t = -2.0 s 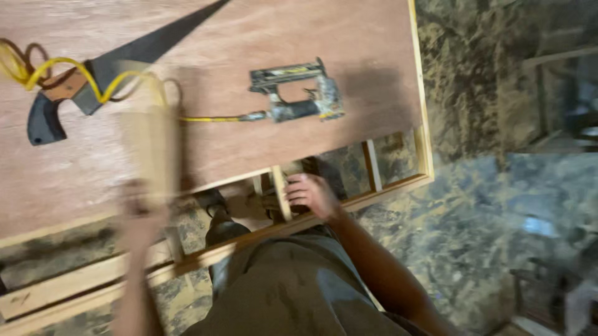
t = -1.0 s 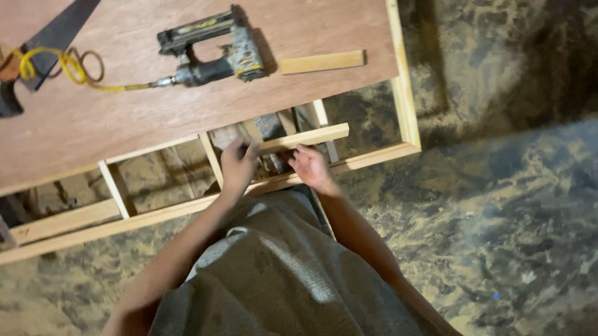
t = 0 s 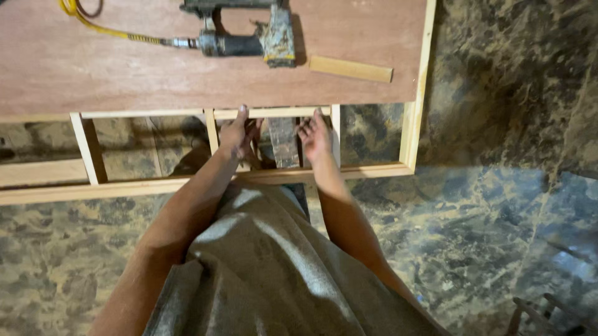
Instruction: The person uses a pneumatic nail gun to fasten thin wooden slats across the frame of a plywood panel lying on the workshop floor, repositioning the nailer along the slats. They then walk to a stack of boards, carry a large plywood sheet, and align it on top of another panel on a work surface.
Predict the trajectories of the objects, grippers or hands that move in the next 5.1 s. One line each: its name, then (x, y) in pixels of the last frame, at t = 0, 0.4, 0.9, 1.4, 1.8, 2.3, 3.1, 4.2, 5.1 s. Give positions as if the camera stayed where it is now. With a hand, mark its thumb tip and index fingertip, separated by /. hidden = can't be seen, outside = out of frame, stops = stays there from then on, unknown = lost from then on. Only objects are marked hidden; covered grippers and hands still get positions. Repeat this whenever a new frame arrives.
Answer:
pneumatic nail gun: (248, 33) (248, 33) (248, 33) (248, 33) (248, 33) (248, 33) (248, 33) (387, 143) (361, 133)
longer thin wooden slat: (273, 113) (274, 107) (272, 106) (274, 106) (271, 106) (267, 105) stops
yellow coiled air hose: (79, 17) (79, 17) (79, 17) (79, 17) (79, 17) (79, 17) (79, 17) (137, 123) (148, 102)
left hand: (243, 99)/(252, 105) (246, 93)/(255, 96) (245, 93)/(253, 95) (246, 93)/(256, 95) (243, 92)/(253, 95) (240, 91)/(251, 96) (238, 86)/(246, 90) (236, 90)/(242, 92) (233, 88)/(239, 93)
right hand: (316, 96)/(307, 101) (320, 89)/(315, 86) (316, 89)/(310, 85) (321, 88)/(312, 86) (317, 89)/(310, 87) (313, 88)/(308, 86) (279, 83)/(274, 84) (395, 135)/(377, 130) (367, 123)/(348, 120)

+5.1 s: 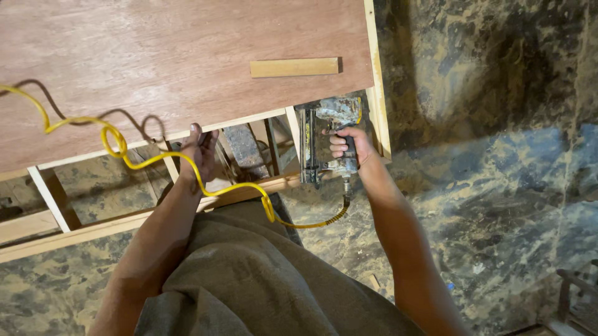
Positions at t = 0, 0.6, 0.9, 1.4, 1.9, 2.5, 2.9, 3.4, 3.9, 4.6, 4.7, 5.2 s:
pneumatic nail gun: (332, 138) (331, 138) (330, 137) (327, 141) (326, 163) (304, 150) (305, 148) (279, 167) (290, 165) (222, 177) (219, 184) (214, 181)
longer thin wooden slat: (227, 123) (225, 123) (224, 121) (221, 121) (220, 124) (215, 129) (218, 130) (214, 131) stops
yellow coiled air hose: (117, 145) (119, 143) (120, 142) (115, 143) (111, 153) (176, 107) (184, 108) (174, 121) (79, 163) (41, 144) (46, 150) (42, 152)
left hand: (191, 117)/(199, 120) (190, 116)/(198, 118) (188, 114)/(195, 117) (186, 112)/(194, 114) (191, 114)/(196, 118) (190, 117)/(197, 120) (192, 119)/(200, 120) (189, 118)/(198, 112) (151, 143)/(188, 131) (102, 175)/(105, 175) (135, 157)/(141, 161) (159, 135)/(171, 137)
right hand: (335, 128)/(316, 128) (334, 127)/(317, 129) (332, 126)/(318, 127) (331, 132)/(311, 131) (321, 168)/(310, 158) (306, 167)/(301, 147) (305, 167)/(303, 147) (284, 191)/(283, 171) (280, 196)/(266, 169) (221, 190)/(208, 182) (215, 197)/(204, 187) (207, 194)/(197, 181)

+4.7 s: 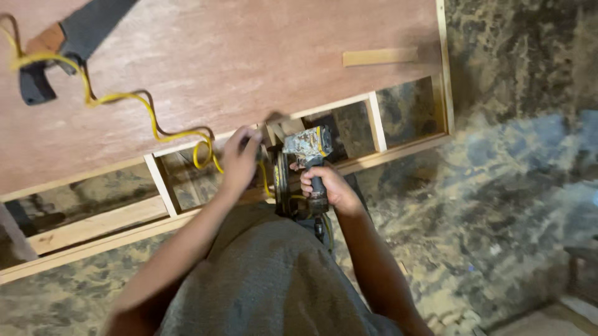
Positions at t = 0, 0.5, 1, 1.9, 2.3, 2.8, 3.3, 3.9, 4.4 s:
pneumatic nail gun: (303, 166) (301, 163) (293, 160) (287, 163) (286, 162) (285, 162) (285, 164) (294, 151) (294, 151)
yellow coiled air hose: (159, 135) (161, 137) (160, 137) (160, 139) (156, 138) (154, 142) (153, 144) (163, 152) (160, 153)
left hand: (253, 137)/(255, 141) (265, 118)/(274, 120) (263, 115)/(272, 118) (255, 116)/(267, 122) (254, 114)/(265, 119) (257, 140)/(265, 137) (254, 151)/(258, 145) (272, 158)/(275, 159) (274, 158)/(276, 162)
right hand: (310, 175)/(295, 168) (308, 172)/(293, 162) (301, 164)/(284, 152) (298, 164)/(285, 155) (296, 164)/(283, 155) (296, 164)/(281, 153) (298, 168)/(283, 156) (295, 158)/(284, 150) (295, 157)/(285, 151)

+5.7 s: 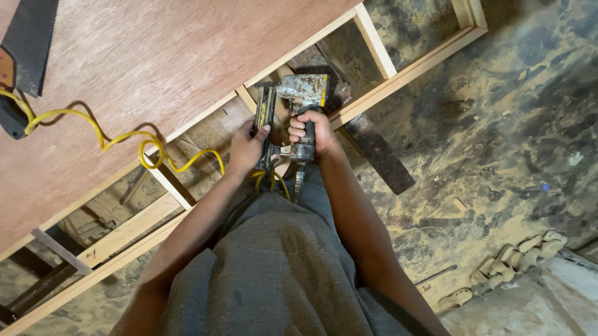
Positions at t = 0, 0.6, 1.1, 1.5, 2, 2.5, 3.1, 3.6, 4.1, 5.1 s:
pneumatic nail gun: (290, 117) (339, 128) (444, 158) (491, 185) (549, 168) (555, 79) outside outside outside outside
yellow coiled air hose: (151, 153) (155, 147) (173, 137) (250, 139) (258, 152) (253, 126) outside outside outside outside
left hand: (266, 127)/(261, 124) (290, 140)/(286, 142) (285, 176)/(289, 160) (374, 159)/(368, 142) (409, 155)/(398, 147) (412, 83)/(404, 79) outside outside outside outside
right hand: (299, 114)/(286, 111) (348, 128)/(338, 121) (460, 153)/(456, 154) (505, 177)/(501, 165) (562, 169)/(552, 157) (569, 78)/(549, 62) outside outside outside outside

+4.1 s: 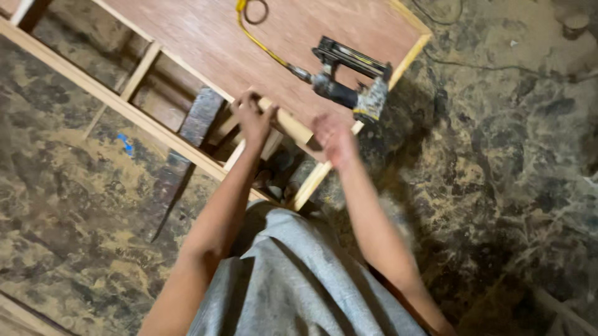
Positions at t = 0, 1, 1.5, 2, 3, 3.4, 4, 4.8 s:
pneumatic nail gun: (350, 82) (350, 82) (350, 82) (350, 82) (350, 82) (354, 90) (326, 134) (270, 169)
shorter thin wooden slat: (290, 125) (288, 162) (292, 161) (295, 156) (295, 152) (298, 154) (298, 149) (263, 132)
yellow coiled air hose: (245, 19) (245, 19) (245, 19) (245, 19) (245, 19) (245, 19) (199, 101) (157, 159)
left hand: (277, 104)/(258, 91) (274, 154)/(274, 148) (282, 149)/(283, 145) (285, 143)/(284, 140) (288, 141)/(288, 139) (288, 140)/(289, 138) (294, 140)/(294, 137) (253, 190)/(266, 186)
right hand: (328, 112)/(321, 112) (310, 183)/(320, 171) (309, 184)/(319, 176) (308, 187)/(319, 179) (327, 161)/(331, 157) (370, 92)/(352, 95) (357, 140)/(348, 122) (296, 172)/(287, 164)

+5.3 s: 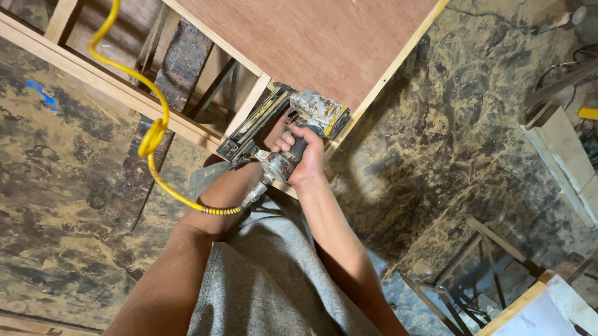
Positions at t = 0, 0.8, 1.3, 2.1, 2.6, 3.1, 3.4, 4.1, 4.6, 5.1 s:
pneumatic nail gun: (283, 133) (281, 134) (285, 139) (245, 141) (236, 133) (233, 132) (235, 133) (236, 136) (235, 133) (310, 170)
shorter thin wooden slat: (274, 86) (270, 83) (275, 86) (291, 107) stops
yellow coiled air hose: (153, 136) (149, 137) (152, 137) (67, 73) (54, 57) (50, 57) (50, 58) (50, 62) (57, 67) (149, 80)
left hand: (254, 186)/(259, 182) (251, 177)/(256, 177) (278, 91)/(297, 100) (203, 122)/(211, 121) (193, 116)/(204, 112) (187, 117)/(199, 111) (189, 116)/(200, 112) (191, 120)/(202, 116) (189, 120)/(199, 115) (176, 190)/(175, 178)
right hand: (295, 129)/(291, 127) (293, 133)/(288, 130) (296, 136)/(287, 130) (247, 154)/(242, 131) (237, 147)/(237, 130) (234, 146)/(234, 129) (235, 149)/(236, 128) (234, 152)/(235, 132) (236, 151)/(236, 133) (298, 185)/(302, 160)

